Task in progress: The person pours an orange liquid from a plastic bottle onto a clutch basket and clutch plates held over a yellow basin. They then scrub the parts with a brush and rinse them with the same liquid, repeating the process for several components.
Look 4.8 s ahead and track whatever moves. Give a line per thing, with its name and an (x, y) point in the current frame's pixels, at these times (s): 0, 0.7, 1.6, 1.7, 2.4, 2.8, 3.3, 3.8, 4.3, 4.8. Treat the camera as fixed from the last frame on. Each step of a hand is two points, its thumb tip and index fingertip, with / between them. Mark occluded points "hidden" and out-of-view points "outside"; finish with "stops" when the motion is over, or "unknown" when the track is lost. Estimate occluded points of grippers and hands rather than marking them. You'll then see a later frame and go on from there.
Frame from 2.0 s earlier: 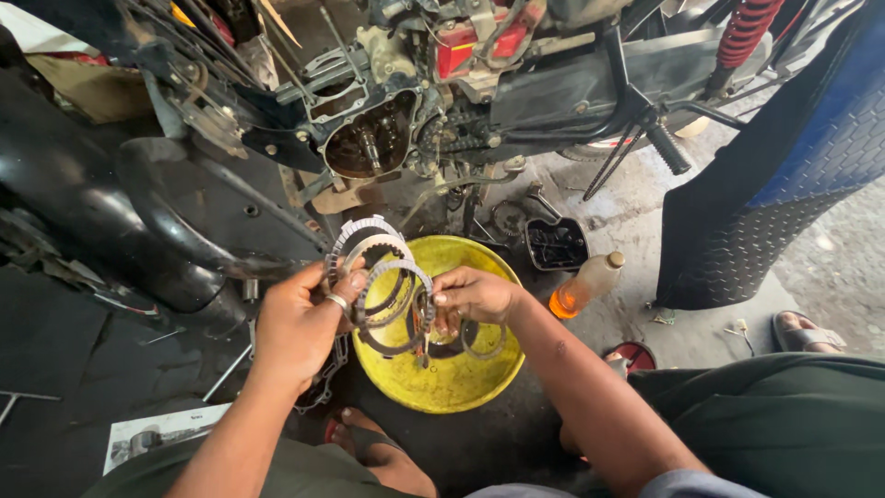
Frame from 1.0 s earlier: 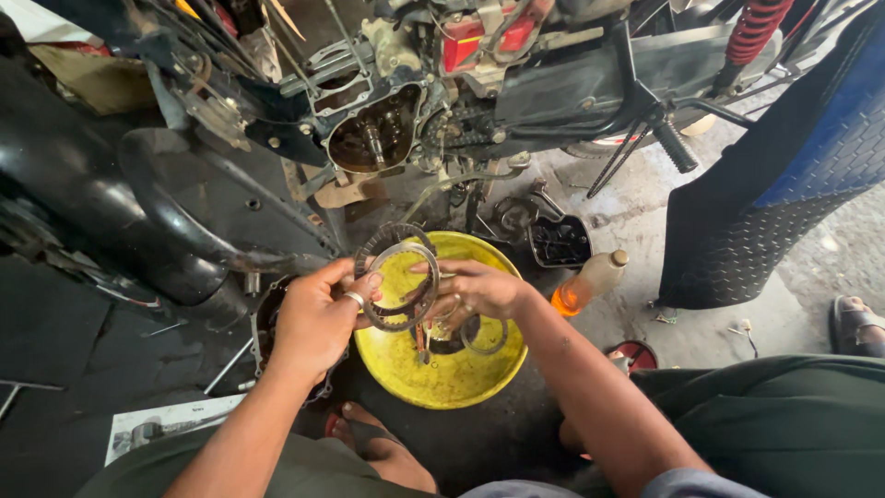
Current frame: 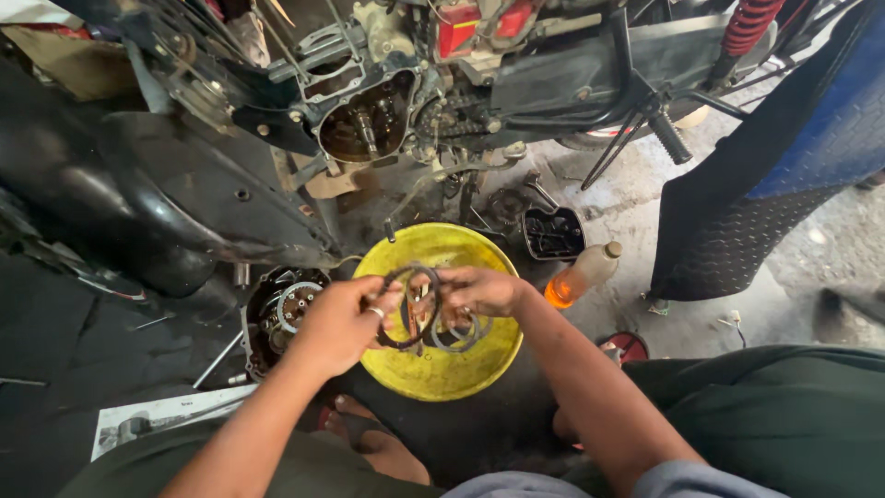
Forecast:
stack of dark clutch friction plates: (405, 306) hidden hidden hidden hidden hidden hidden (236, 475) stops
steel clutch plate ring: (454, 329) (454, 329) (454, 323) (464, 326) (482, 272) (466, 283) (454, 286) (454, 287) (454, 289) (451, 296)
steel clutch plate ring: (473, 318) (473, 318) (456, 317) (466, 321) (484, 273) hidden hidden hidden hidden (452, 298)
steel clutch plate ring: (478, 319) (478, 319) (458, 308) (466, 312) (480, 268) hidden hidden hidden hidden (449, 293)
round toothed metal clutch hub: (299, 306) (299, 306) (299, 306) (299, 306) (299, 306) (299, 306) (299, 306) (308, 309) (255, 319) (278, 318)
left hand: (395, 301)/(397, 299) (398, 372)/(401, 326) (408, 337)/(402, 323) (414, 335)/(407, 323) (408, 321)/(411, 317) (407, 324)/(403, 329) (351, 293)/(346, 290) (282, 298)/(280, 309) (233, 313)/(238, 312) (257, 314)/(231, 319)
right hand: (451, 298)/(419, 285) (489, 277)/(482, 268) (456, 316)/(442, 298) (460, 315)/(446, 303) (493, 276)/(492, 260) (461, 304)/(477, 265) (449, 314)/(458, 273) (453, 315)/(454, 277) (447, 313)/(448, 288) (451, 293)/(448, 272)

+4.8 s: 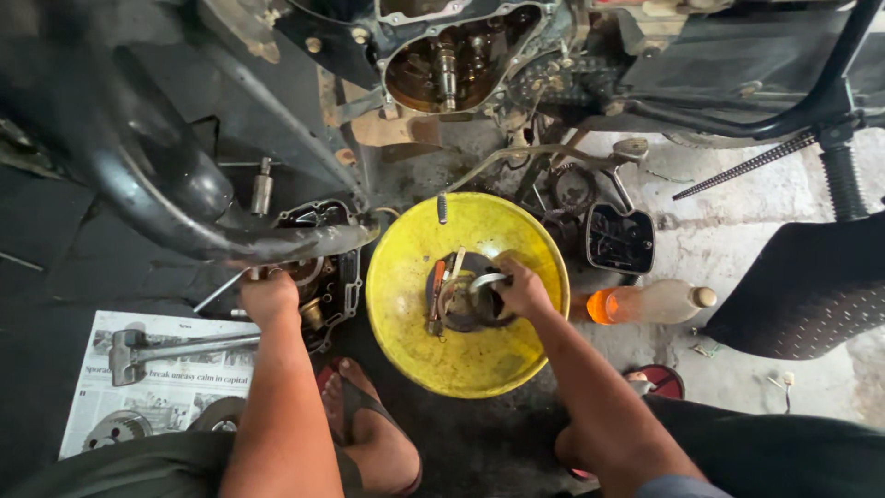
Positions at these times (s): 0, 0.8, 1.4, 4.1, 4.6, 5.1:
yellow plastic basin: (467, 295) (471, 296) (480, 302) (495, 312) stops
steel clutch plate ring: (491, 297) (509, 283) (531, 302) hidden hidden hidden
steel clutch plate ring: (492, 299) (509, 279) (528, 287) hidden hidden hidden
steel clutch plate ring: (494, 300) (507, 275) (525, 280) hidden hidden hidden
left hand: (272, 257)/(242, 256) (394, 273)/(382, 239) (408, 268)/(398, 248) unknown
right hand: (486, 280)/(489, 255) (514, 269)/(520, 258) (544, 290)/(542, 269) (532, 277)/(530, 255) unknown

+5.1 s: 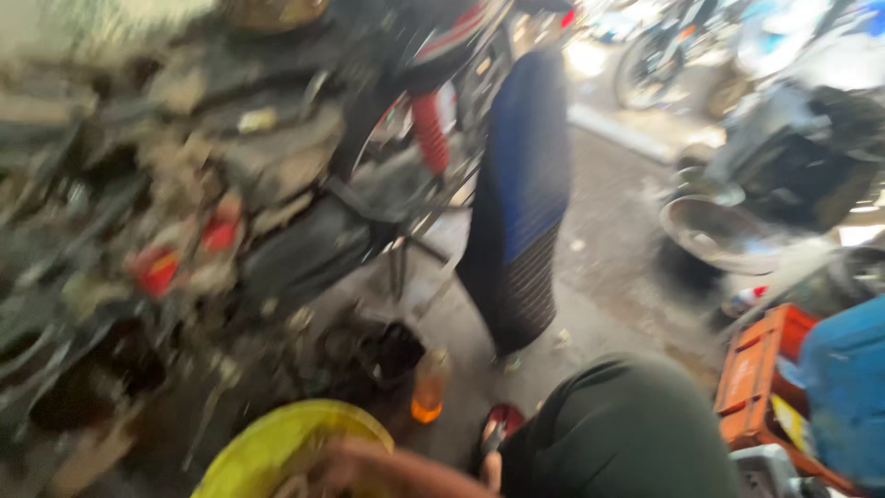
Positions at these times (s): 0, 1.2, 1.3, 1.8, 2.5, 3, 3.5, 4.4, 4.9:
steel clutch plate ring: hidden outside outside outside (280, 495) outside outside outside outside
cream toothbrush: hidden (311, 478) (309, 477) (299, 493) outside outside (333, 483) (265, 492) outside
right hand: (314, 460)/(301, 453) (340, 477)/(328, 465) (347, 476)/(341, 463) outside/(327, 491) outside outside/(327, 494) outside/(349, 485) outside outside

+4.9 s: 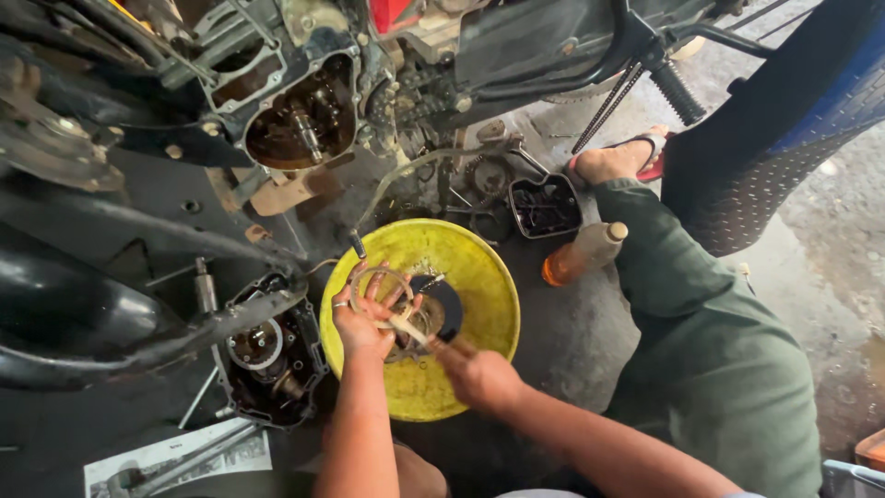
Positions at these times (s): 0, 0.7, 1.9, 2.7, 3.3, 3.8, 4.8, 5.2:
steel clutch plate ring: (379, 296) (411, 304) (391, 294) (411, 298) (470, 361) (458, 357) stops
steel clutch plate ring: (396, 331) (396, 331) (396, 331) (396, 331) (396, 331) (395, 331) (415, 303) (420, 290)
cream toothbrush: (408, 328) (430, 289) (394, 325) (411, 289) (481, 299) (463, 327) (429, 289) (411, 292)
left hand: (349, 284)/(369, 262) (377, 283)/(403, 262) (348, 272)/(380, 252) (372, 274)/(406, 260) (497, 353)/(491, 340) (403, 346)/(400, 326) (378, 285)/(401, 282) (379, 276)/(408, 252)
right hand: (448, 363)/(430, 334) (447, 324)/(438, 289) (418, 358)/(407, 328) (430, 327)/(424, 294) (495, 326)/(491, 307) (480, 350)/(481, 340) (452, 322)/(446, 297) (436, 331)/(424, 302)

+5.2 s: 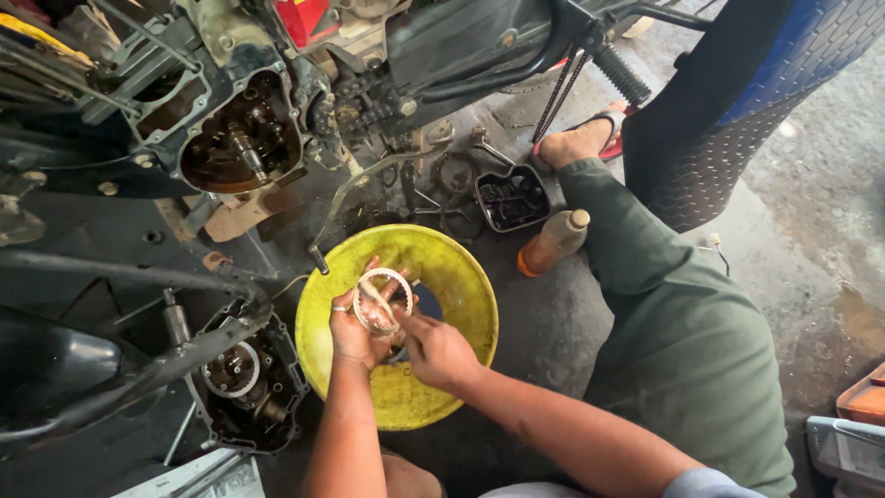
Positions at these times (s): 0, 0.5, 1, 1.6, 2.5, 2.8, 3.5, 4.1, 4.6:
steel clutch plate ring: (383, 300) (362, 300) (381, 306) (366, 315) (387, 311) (387, 319) (436, 355) (435, 372) (435, 372)
steel clutch plate ring: (384, 337) (384, 337) (384, 337) (384, 337) (384, 337) (384, 337) (384, 337) (392, 343) (377, 303)
cream toothbrush: (380, 300) (399, 295) (394, 336) (432, 299) (401, 285) (392, 336) (452, 309) (443, 325) (405, 280)
left hand: (348, 287)/(376, 260) (324, 291)/(347, 261) (343, 288)/(380, 270) (346, 288)/(366, 285) (353, 283)/(393, 272) (363, 289)/(393, 289) (452, 354)/(422, 317) (406, 349)/(404, 347) (355, 289)/(368, 273)
right hand: (410, 337)/(395, 309) (434, 334)/(422, 304) (414, 358)/(395, 330) (454, 327)/(452, 317) (423, 324)/(413, 295) (429, 359)/(410, 335) (479, 319)/(468, 308) (468, 350)/(467, 344) (435, 318)/(422, 287)

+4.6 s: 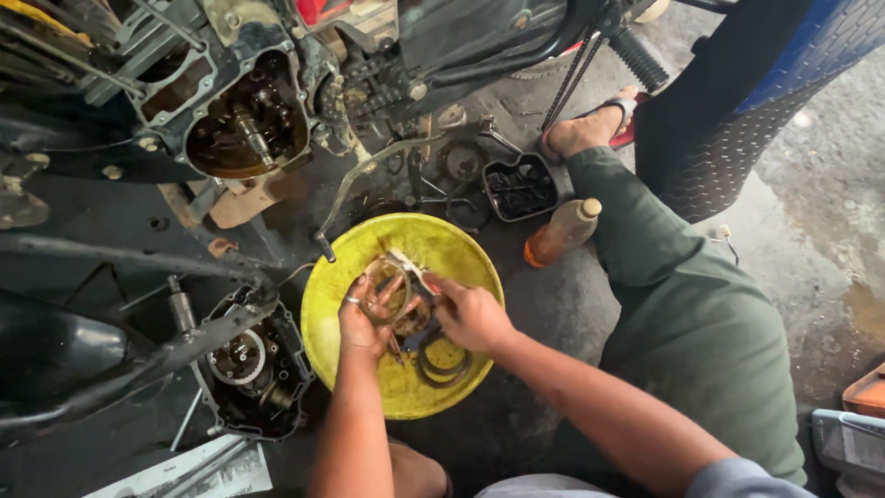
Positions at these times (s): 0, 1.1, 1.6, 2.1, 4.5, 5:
plastic bottle of orange liquid: (561, 232) (561, 232) (561, 232) (561, 232) (580, 249) (524, 255)
steel clutch plate ring: (383, 290) (398, 296) (383, 319) (396, 298) hidden hidden
cream toothbrush: (412, 268) (402, 279) (451, 306) (421, 270) hidden hidden
left hand: (361, 277)/(373, 261) (355, 277)/(389, 256) (364, 276)/(370, 294) (360, 278)/(387, 264) unknown
right hand: (442, 307)/(429, 275) (427, 317)/(415, 290) (471, 325)/(475, 322) (444, 297)/(433, 278) (557, 289)/(559, 263) (562, 335)/(521, 270)

